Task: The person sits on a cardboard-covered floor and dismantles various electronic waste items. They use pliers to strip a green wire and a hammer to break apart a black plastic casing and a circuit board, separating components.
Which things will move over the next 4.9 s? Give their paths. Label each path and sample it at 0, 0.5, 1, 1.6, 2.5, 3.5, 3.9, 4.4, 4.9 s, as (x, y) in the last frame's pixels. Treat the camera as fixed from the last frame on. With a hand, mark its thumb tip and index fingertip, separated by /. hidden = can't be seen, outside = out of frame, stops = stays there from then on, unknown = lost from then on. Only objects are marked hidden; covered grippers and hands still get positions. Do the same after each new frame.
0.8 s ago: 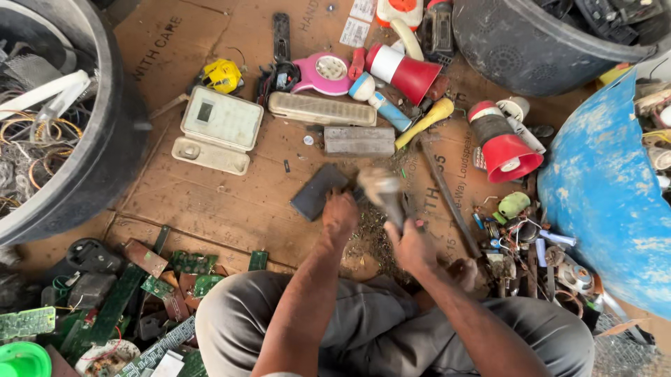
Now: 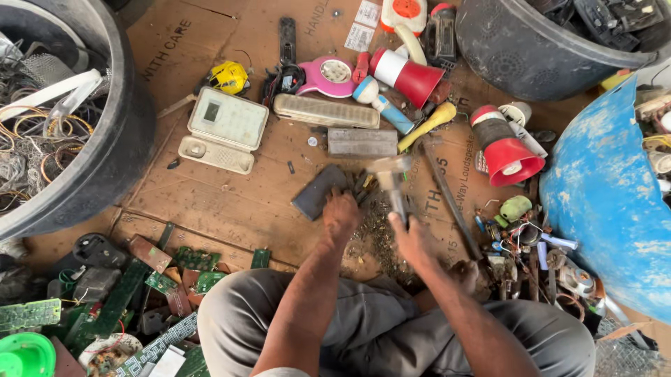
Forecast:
hammer: (395, 194) (412, 222) stops
black plastic casing with circuit board: (361, 187) (388, 190) (381, 198) (384, 200) (387, 209) (384, 206) (378, 202) (385, 207) (378, 199)
left hand: (367, 208)/(347, 198) (386, 210)/(371, 195) (362, 189)/(363, 188) (381, 209)/(381, 196) (383, 209)/(384, 202) (374, 205)/(376, 207) (363, 198)/(369, 181) (368, 207)/(378, 191) (364, 211)/(361, 202)
right hand: (393, 217)/(402, 227) (397, 202)/(406, 199) (389, 212)/(387, 203) (384, 208)/(389, 203) (403, 197)/(400, 202) (403, 220)/(397, 204) (392, 217)/(393, 204) (385, 222)/(393, 197) (406, 198)/(425, 199)

